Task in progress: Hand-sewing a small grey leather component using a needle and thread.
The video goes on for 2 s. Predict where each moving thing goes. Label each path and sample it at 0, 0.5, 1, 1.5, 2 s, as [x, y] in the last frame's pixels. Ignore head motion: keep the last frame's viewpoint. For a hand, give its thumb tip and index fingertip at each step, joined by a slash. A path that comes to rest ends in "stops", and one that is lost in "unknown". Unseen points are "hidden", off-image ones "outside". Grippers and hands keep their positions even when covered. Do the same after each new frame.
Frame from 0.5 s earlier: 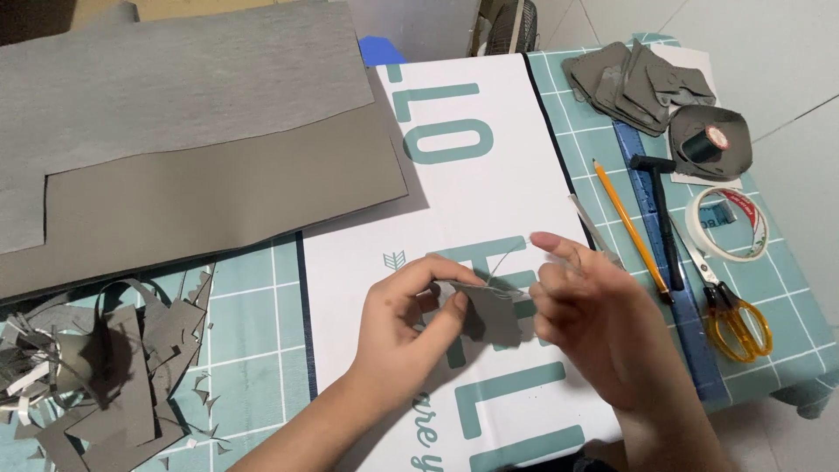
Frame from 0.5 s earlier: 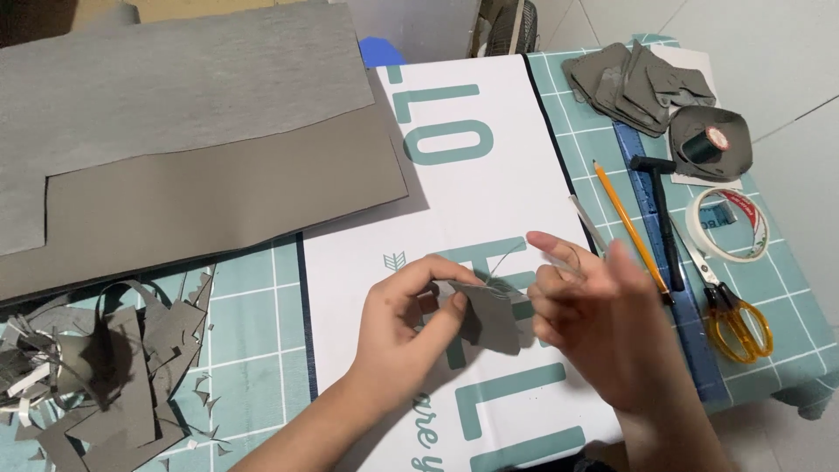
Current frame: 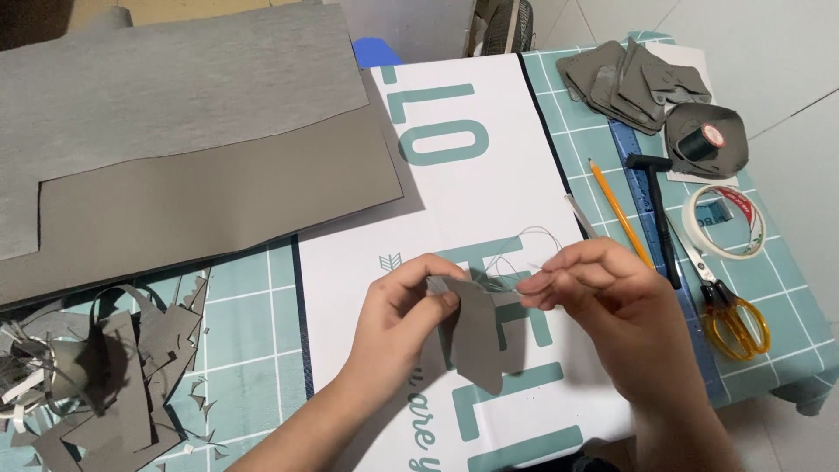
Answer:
small grey leather piece: [475, 333] [464, 359] [457, 360] [455, 358] [492, 339]
sewing needle with dark thread: [537, 267] [539, 280] [574, 256] [585, 266] hidden
left hand: [449, 295]/[468, 291] [472, 310]/[506, 288] [466, 303]/[498, 296] [463, 299]/[494, 290] [500, 313]/[516, 284]
right hand: [558, 276]/[542, 283] [553, 298]/[532, 259] [566, 292]/[553, 292] [613, 270]/[591, 260] unknown

